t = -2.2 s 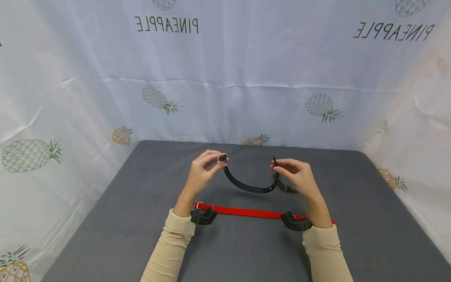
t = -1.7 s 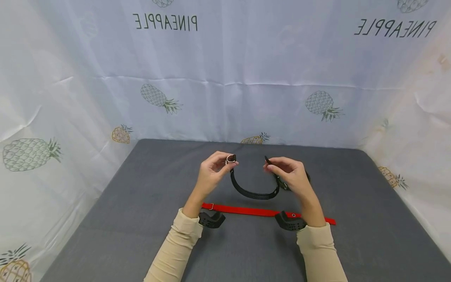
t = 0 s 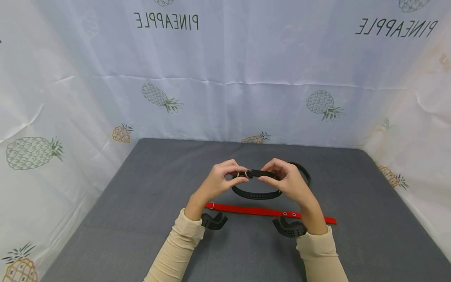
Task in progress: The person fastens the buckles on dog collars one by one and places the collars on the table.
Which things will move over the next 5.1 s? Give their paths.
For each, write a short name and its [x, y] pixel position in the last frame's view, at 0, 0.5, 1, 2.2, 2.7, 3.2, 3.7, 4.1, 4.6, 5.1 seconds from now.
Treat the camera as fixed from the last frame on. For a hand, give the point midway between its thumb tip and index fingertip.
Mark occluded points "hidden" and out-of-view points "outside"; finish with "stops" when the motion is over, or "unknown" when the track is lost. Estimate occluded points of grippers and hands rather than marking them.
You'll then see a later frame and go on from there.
left hand: [248, 181] [250, 183] [250, 183] [250, 182] [251, 182] [251, 172] stops
right hand: [261, 178] [259, 182] [257, 184] [257, 181] [254, 178] [259, 172] [259, 170] [255, 167] [249, 172] [248, 173]

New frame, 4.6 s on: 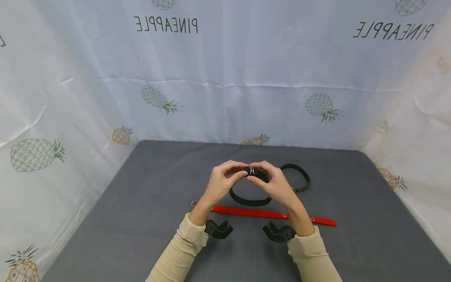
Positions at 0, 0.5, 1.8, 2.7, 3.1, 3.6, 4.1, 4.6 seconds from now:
left hand: [247, 172] [248, 173] [243, 168] [232, 161] [233, 161] [245, 170] [247, 176] [247, 177]

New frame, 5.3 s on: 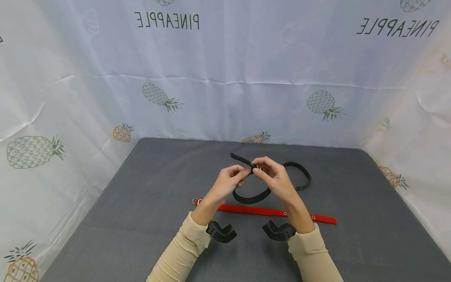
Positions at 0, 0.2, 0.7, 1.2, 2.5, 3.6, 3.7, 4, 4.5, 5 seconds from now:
black dog collar: [251, 201] [251, 197] [250, 196] [251, 196] [247, 191] [245, 188] [245, 188] [245, 187] [246, 194] [246, 195]
right hand: [253, 168] [253, 169] [253, 170] [258, 169] [257, 165] [257, 175] [257, 175] [256, 175] [253, 173] [255, 179]

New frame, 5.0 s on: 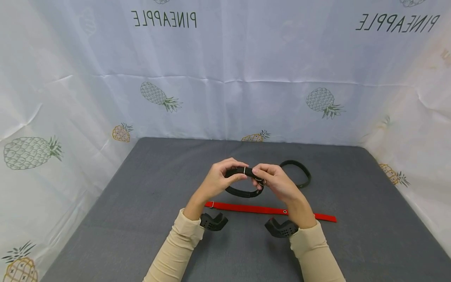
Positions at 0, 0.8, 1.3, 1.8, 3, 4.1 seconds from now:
black dog collar: [245, 193] [241, 188] [242, 184] [244, 177] [245, 162] [244, 164]
left hand: [248, 175] [241, 165] [237, 163] [225, 159] [222, 158] [225, 169]
right hand: [253, 177] [255, 171] [256, 172] [258, 167] [250, 164] [245, 175]

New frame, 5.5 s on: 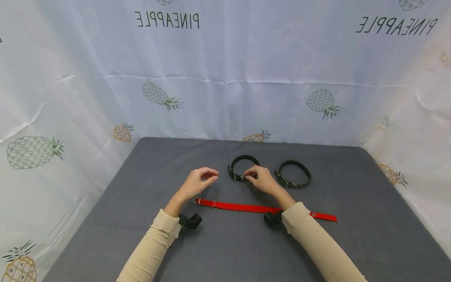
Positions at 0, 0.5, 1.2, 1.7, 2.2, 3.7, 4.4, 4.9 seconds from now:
red dog collar: [262, 209] [262, 209] [262, 209] [264, 209] [262, 206] [264, 181] [260, 185] [259, 188]
left hand: [218, 179] [212, 183] [205, 201] [204, 207] [200, 203] [207, 170] [220, 165] [233, 163]
right hand: [246, 178] [267, 182] [313, 210] [322, 221] [319, 215] [320, 182] [300, 171] [280, 168]

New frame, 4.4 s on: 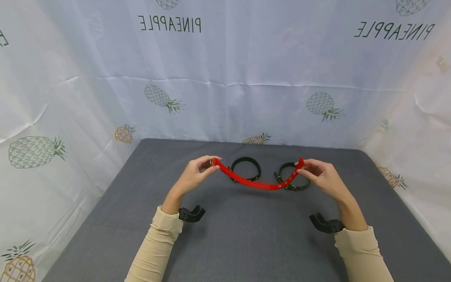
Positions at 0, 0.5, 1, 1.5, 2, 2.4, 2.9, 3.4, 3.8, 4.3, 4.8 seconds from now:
red dog collar: [259, 186] [258, 189] [253, 193] [253, 193] [251, 187] [251, 187] [250, 188] [249, 196] [246, 197] [246, 196] [247, 193]
left hand: [220, 166] [233, 164] [244, 168] [246, 174] [244, 176] [245, 177] [246, 181] [248, 181] [243, 176] [244, 177] [244, 173]
right hand: [299, 172] [280, 170] [260, 170] [256, 172] [257, 175] [257, 178] [253, 180] [248, 177] [245, 175] [244, 175] [249, 172]

